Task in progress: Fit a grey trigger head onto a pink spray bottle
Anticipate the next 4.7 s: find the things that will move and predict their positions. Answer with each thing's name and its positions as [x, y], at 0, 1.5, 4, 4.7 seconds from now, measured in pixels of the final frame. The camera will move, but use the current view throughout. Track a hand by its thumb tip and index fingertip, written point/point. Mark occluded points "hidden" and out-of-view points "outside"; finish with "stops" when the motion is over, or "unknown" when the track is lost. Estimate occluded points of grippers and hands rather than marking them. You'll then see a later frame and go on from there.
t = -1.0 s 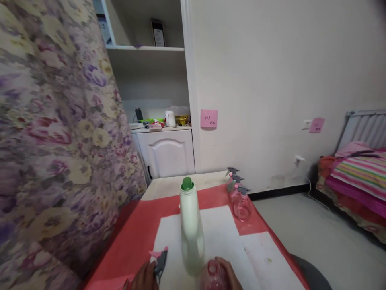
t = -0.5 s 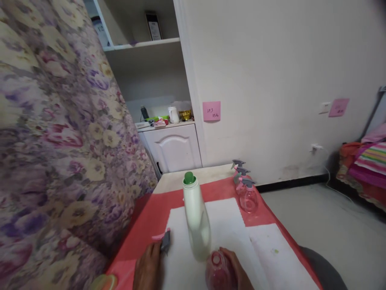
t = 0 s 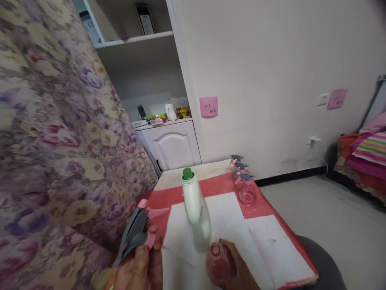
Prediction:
translucent pink spray bottle: [219, 264] [220, 265] [224, 272] [221, 273]
right hand: [220, 280]/[220, 242] [218, 279]/[218, 241] [233, 257]/[225, 258] [213, 243]/[212, 221]

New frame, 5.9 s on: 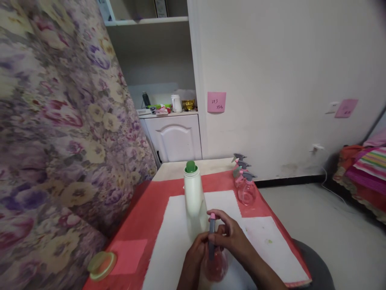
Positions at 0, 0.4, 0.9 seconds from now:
left hand: [209, 239]/[216, 237] [217, 229]/[218, 242] [216, 231]/[215, 240]
right hand: [208, 238]/[207, 214] [212, 224]/[207, 215] [216, 248]/[215, 243]

